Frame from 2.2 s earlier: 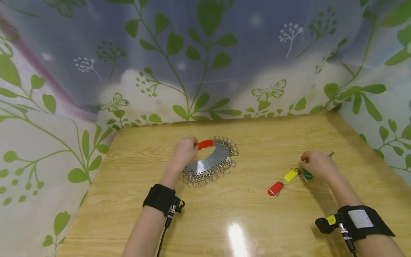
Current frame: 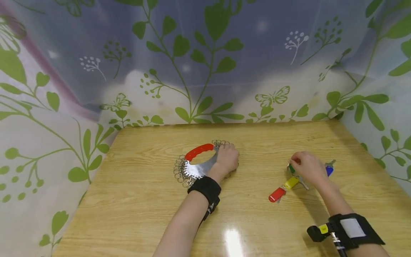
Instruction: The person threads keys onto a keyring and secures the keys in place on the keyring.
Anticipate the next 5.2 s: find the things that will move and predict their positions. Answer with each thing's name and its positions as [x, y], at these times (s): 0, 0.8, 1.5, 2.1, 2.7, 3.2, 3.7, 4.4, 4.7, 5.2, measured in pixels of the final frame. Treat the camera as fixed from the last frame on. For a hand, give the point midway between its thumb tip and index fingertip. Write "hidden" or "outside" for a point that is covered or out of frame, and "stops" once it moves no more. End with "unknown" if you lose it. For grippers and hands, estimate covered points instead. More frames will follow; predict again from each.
key with green tag: [292, 168] [294, 169] [278, 164] [257, 162] stops
left hand: [235, 157] [236, 154] [231, 149] [225, 148] [224, 153] [226, 153] [226, 155] [229, 153] stops
right hand: [287, 160] [288, 161] [274, 155] [249, 152] stops

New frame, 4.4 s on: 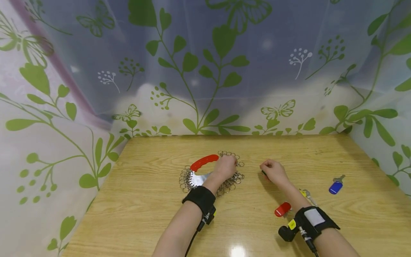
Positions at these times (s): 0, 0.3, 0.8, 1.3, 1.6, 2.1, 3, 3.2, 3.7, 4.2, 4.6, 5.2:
key with green tag: [264, 172] [264, 172] [263, 172] [258, 170] [256, 169] [252, 169] [247, 173] stops
right hand: [258, 165] [259, 164] [257, 164] [253, 163] [251, 162] [248, 162] [241, 163] stops

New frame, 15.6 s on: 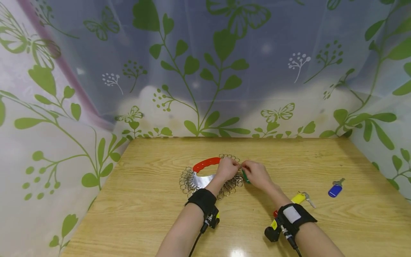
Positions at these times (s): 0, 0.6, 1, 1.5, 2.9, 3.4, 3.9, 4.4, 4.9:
key with green tag: [245, 176] [247, 176] [246, 177] [248, 175] [255, 181] stops
key with yellow tag: [299, 198] [299, 198] [299, 198] [299, 198] [299, 198] [297, 200] [304, 197] [299, 180] [278, 183]
left hand: [239, 165] [240, 169] [238, 168] [239, 165] [240, 180] [239, 180] [239, 175] [236, 172] [238, 171]
right hand: [240, 166] [241, 165] [240, 166] [244, 163] [289, 183] [294, 193] [294, 185] [290, 168] [266, 171]

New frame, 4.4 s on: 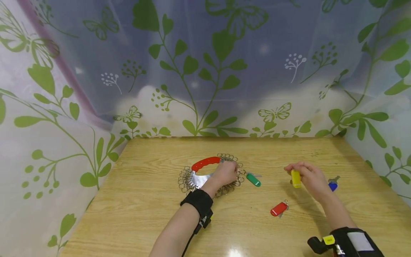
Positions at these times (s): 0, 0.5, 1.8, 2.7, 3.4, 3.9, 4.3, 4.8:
key with yellow tag: [296, 178] [275, 181] [254, 181] [252, 181] [248, 182] [245, 181] [242, 180] [242, 179]
right hand: [287, 166] [264, 169] [244, 171] [244, 170] [241, 169] stops

